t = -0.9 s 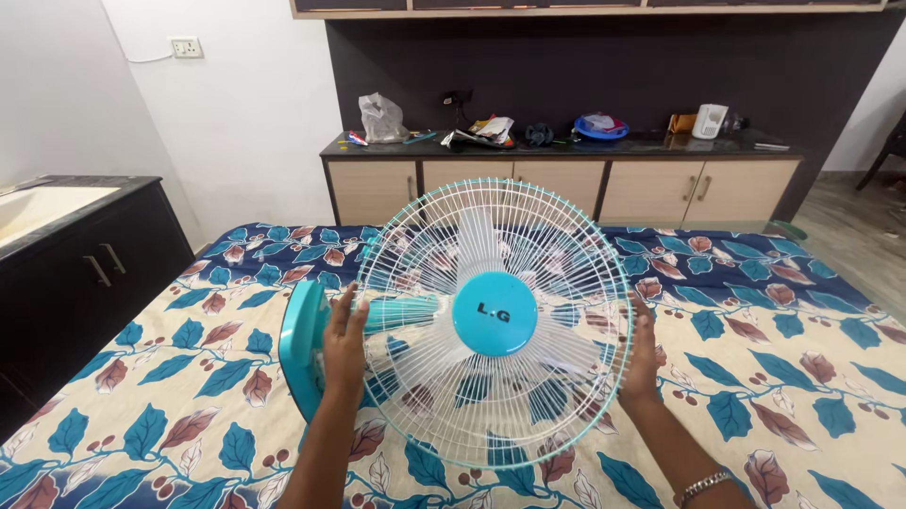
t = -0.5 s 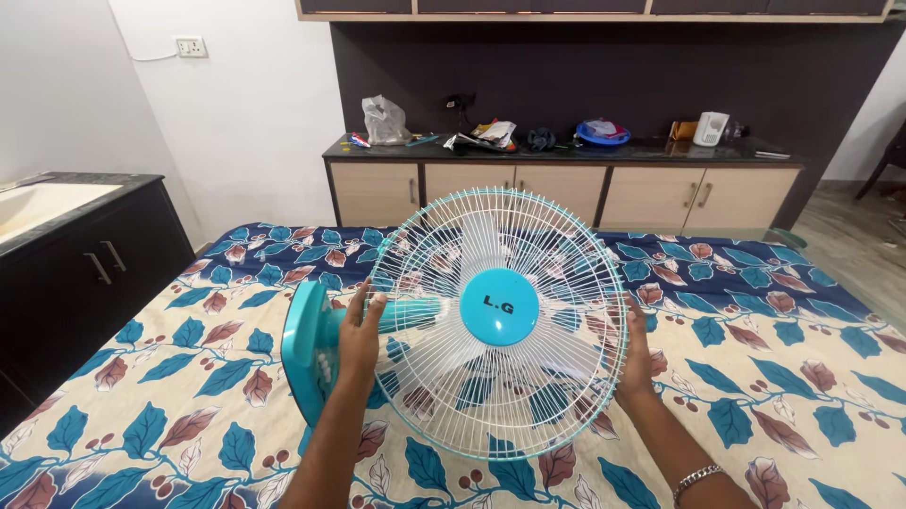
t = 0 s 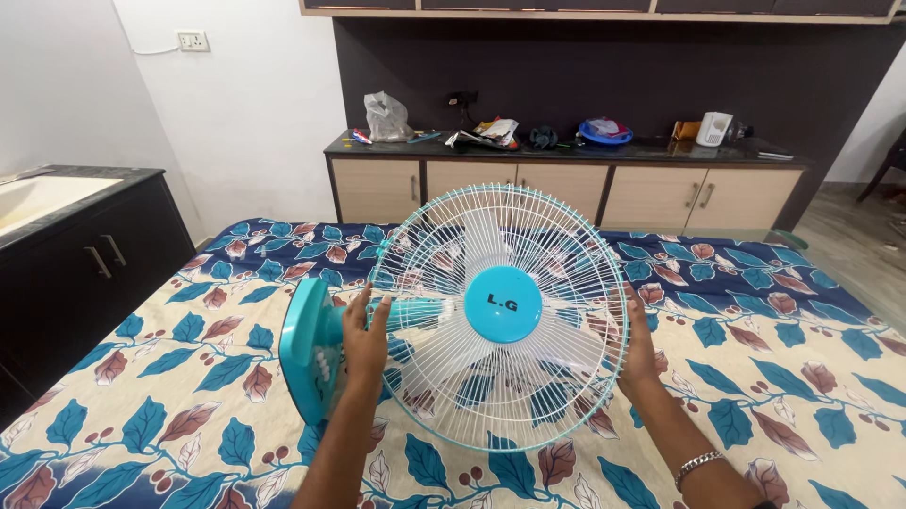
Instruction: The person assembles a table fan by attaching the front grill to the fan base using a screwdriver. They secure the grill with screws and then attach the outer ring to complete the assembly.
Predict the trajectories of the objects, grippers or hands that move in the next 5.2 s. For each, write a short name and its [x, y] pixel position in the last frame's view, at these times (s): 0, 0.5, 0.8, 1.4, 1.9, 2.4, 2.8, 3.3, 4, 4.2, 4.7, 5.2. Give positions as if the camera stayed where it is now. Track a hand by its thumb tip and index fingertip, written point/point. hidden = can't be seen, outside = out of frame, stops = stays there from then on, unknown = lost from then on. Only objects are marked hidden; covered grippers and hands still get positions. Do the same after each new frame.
left hand: [387, 299]/[370, 285] [388, 304]/[369, 290] [390, 303]/[368, 289] [366, 301]/[366, 294] [365, 298]/[372, 300] [362, 299]/[369, 298] [360, 301]/[368, 297] [361, 299]/[369, 297] [361, 296]/[362, 293] [360, 297]/[363, 292] [365, 298]/[360, 289] [378, 303]/[361, 291]
right hand: [634, 302]/[620, 285] [631, 296]/[615, 279] [633, 297]/[619, 279] [632, 291]/[609, 294] [631, 290]/[621, 281] [630, 295]/[619, 281] [632, 293]/[616, 277] [629, 288]/[618, 273] [627, 285]/[615, 275] [626, 287]/[617, 274] [625, 296]/[618, 277] [607, 303]/[618, 280]

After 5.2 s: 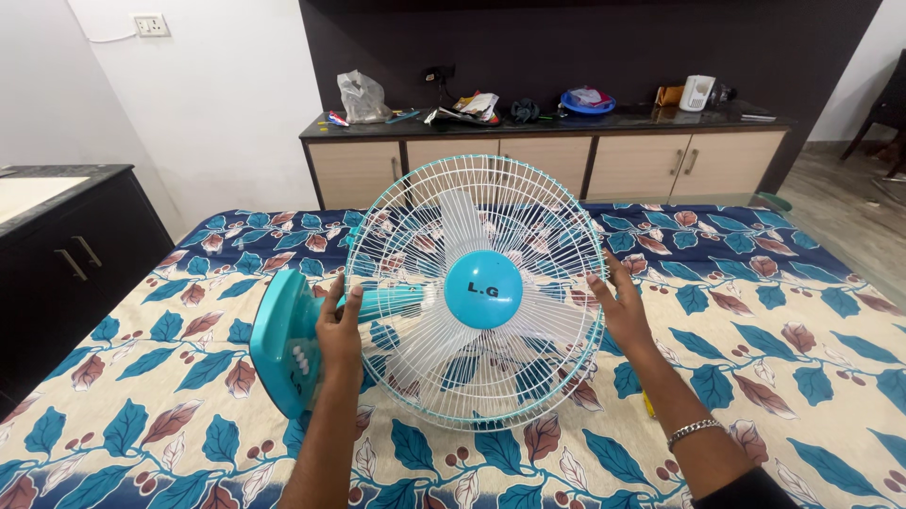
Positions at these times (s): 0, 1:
left hand: [360, 291]/[343, 279] [244, 322]/[238, 303]
right hand: [592, 277]/[602, 254] [776, 318]/[755, 280]

